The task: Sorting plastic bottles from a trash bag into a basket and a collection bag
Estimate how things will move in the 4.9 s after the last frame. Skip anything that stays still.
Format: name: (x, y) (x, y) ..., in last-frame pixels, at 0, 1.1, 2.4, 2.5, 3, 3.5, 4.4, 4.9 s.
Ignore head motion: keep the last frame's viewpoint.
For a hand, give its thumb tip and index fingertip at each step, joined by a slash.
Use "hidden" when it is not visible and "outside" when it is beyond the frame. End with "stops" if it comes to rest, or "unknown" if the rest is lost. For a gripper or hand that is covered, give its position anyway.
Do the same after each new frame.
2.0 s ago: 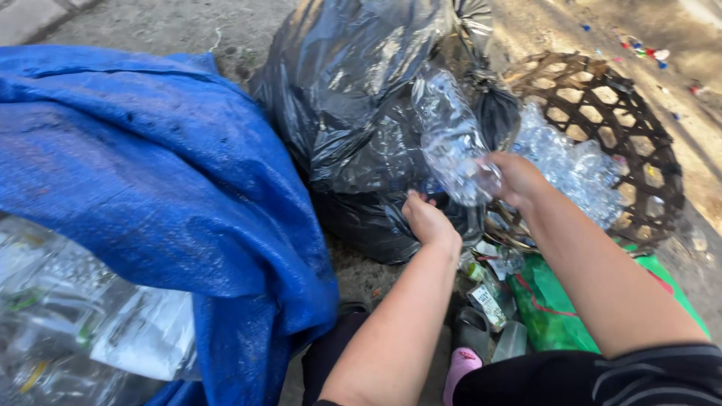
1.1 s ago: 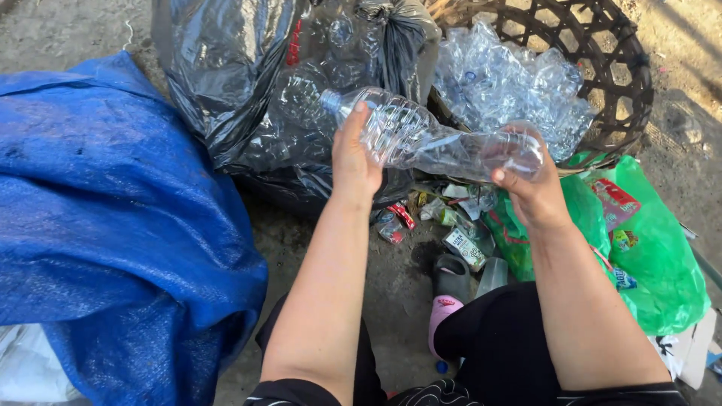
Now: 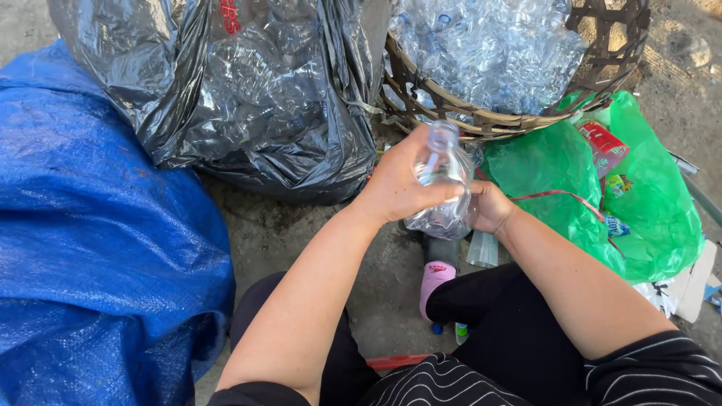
large clear plastic bottle: (442, 186) (444, 174) (490, 96) (528, 78) hidden hidden hidden hidden
large crumpled clear plastic bottle: hidden hidden hidden hidden hidden (269, 58) (493, 175) (460, 192)
left hand: (464, 194)/(453, 147) (414, 131)/(400, 126) (370, 66)/(340, 49) (320, 64)/(299, 57) (332, 115)/(304, 69) (309, 95)/(292, 73) (418, 221)/(454, 198) (495, 213)/(485, 187)
right hand: (456, 185)/(445, 190) (501, 153)/(479, 149) (591, 103)/(549, 100) (593, 95)/(561, 81) (563, 105)/(533, 113) (532, 113)/(519, 115) (527, 121)/(499, 109) (471, 155)/(473, 117)

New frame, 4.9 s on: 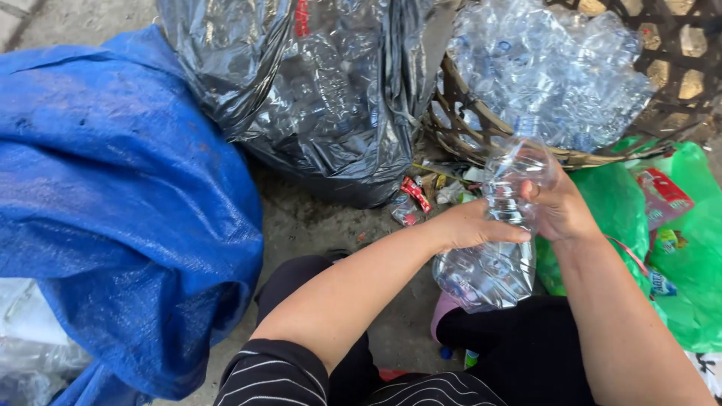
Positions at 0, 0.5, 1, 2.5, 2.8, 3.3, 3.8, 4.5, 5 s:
large crumpled clear plastic bottle: (500, 220) (493, 205) (476, 192) (490, 190) (470, 160) (479, 160) (507, 150) (493, 128) (465, 124)
left hand: (534, 246)/(525, 219) (511, 224)/(506, 191) (500, 191)/(466, 185) (504, 176)/(463, 178) (473, 139)/(442, 141) (474, 141)/(451, 154) (524, 178)/(523, 156) (515, 144)/(503, 133) (499, 133)/(475, 144)
right hand: (516, 185)/(521, 149) (509, 182)/(524, 148) (506, 174)/(506, 165) (512, 192)/(517, 172) (486, 217)/(514, 158) (478, 234)/(487, 171) (520, 208)/(508, 180) (520, 193)/(519, 173) (497, 199)/(502, 166)

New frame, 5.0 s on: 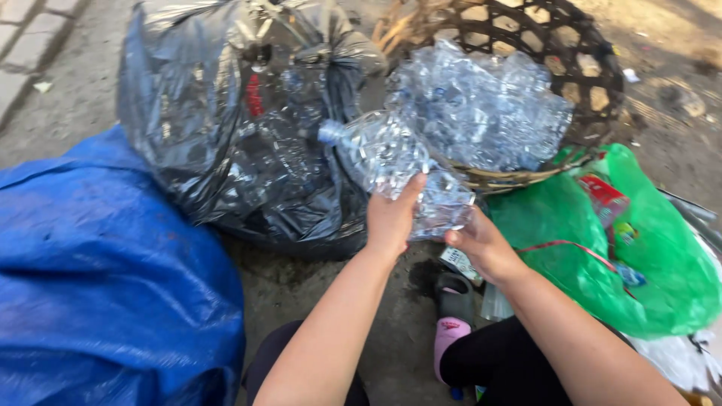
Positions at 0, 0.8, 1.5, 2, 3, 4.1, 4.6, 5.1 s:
large crumpled clear plastic bottle: (400, 171) (522, 118) hidden hidden hidden hidden hidden hidden
clear plastic bottle with bluish neck: hidden hidden hidden hidden (324, 174) (436, 181) (449, 205) (444, 200)
left hand: (430, 178)/(415, 187) (464, 188)/(450, 182) (341, 148)/(327, 142) (292, 187)/(289, 182) (293, 140)/(315, 157) (432, 191)/(403, 160) (435, 189)/(428, 195) (437, 200)/(394, 173)
right hand: (443, 236)/(444, 203) (535, 179)/(544, 163) (355, 112)/(353, 91) (334, 103)/(327, 48) (362, 224)/(373, 178) (477, 176)/(465, 191) (471, 216)/(470, 211) (475, 224)/(469, 216)

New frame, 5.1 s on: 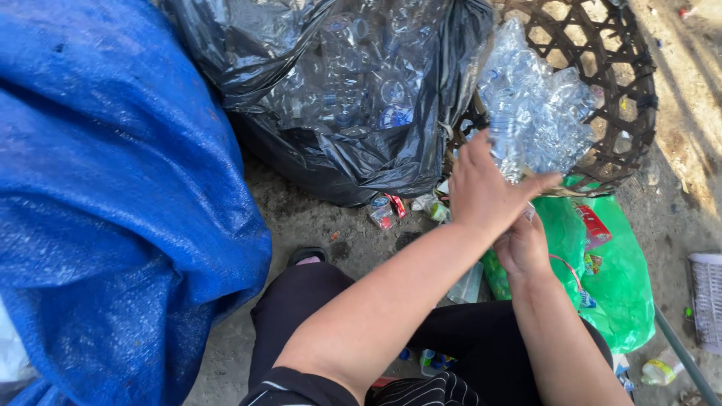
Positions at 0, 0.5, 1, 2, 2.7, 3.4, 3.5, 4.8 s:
clear plastic bottle with bluish neck: (513, 180) (516, 210) (504, 194) hidden hidden hidden hidden hidden
small clear plastic bottle: hidden hidden hidden hidden (356, 69) (509, 168) (513, 184) (485, 224)
left hand: (560, 177)/(486, 134) (566, 200)/(515, 182) (525, 167)/(494, 182) (406, 71)/(397, 54) (392, 60)/(385, 48) (504, 190)/(479, 160) (503, 200)/(481, 170) (496, 259)/(466, 228)
right hand: (516, 213)/(505, 204) (520, 220)/(517, 205) (484, 223)/(484, 206) (426, 76)/(420, 83) (340, 116)/(341, 88) (552, 172)/(567, 171) (552, 172)/(563, 159) (502, 184)/(507, 167)

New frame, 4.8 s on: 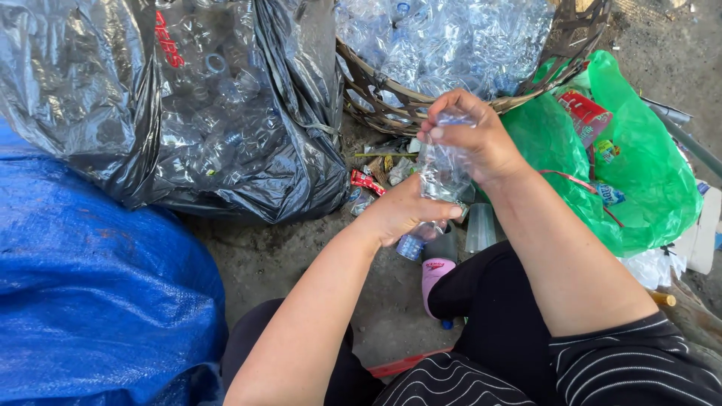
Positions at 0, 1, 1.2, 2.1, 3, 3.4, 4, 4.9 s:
small clear plastic bottle: (440, 180) (433, 184) (437, 186) (427, 171) (460, 142) (539, 58) hidden hidden
small clear plastic bottle: hidden hidden hidden hidden hidden hidden (201, 112) (220, 49)
left hand: (462, 214)/(439, 183) (431, 178)/(450, 198) (424, 172)/(455, 188) (429, 199)/(404, 183) (459, 187)/(429, 146) (222, 120)/(212, 113) (221, 119)/(205, 119) (266, 102)/(245, 88)
right hand: (429, 137)/(433, 112) (485, 117)/(425, 101) (464, 123)/(448, 119) (412, 145)/(422, 144) (453, 139)/(446, 108) (559, 48)/(546, 48) (554, 55)/(546, 56) (498, 63)/(501, 49)

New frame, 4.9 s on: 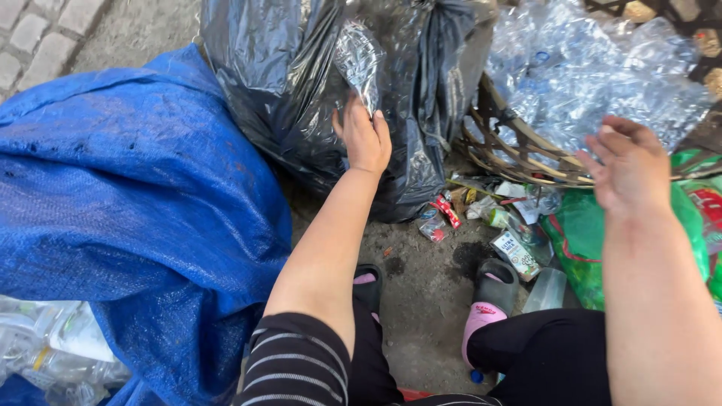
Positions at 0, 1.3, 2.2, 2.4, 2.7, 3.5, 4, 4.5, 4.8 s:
small clear plastic bottle: (359, 65) (517, 178) (520, 178) (516, 182) (505, 185) (495, 189) (564, 150) (613, 101) hidden
left hand: (379, 116)/(367, 100) (516, 225)/(502, 190) (503, 197)/(529, 195) (515, 217)/(521, 199) (514, 226)/(486, 199) (494, 217)/(483, 204) (461, 130)/(445, 113) (357, 113)/(339, 106) (375, 95)/(363, 72)
right hand: (606, 132)/(612, 121) (544, 138)/(520, 144) (572, 123)/(560, 140) (539, 130)/(535, 137) (504, 141)/(517, 150) (488, 166)/(504, 164) (627, 121)/(618, 121) (655, 115)/(628, 136) (608, 132)/(600, 133)

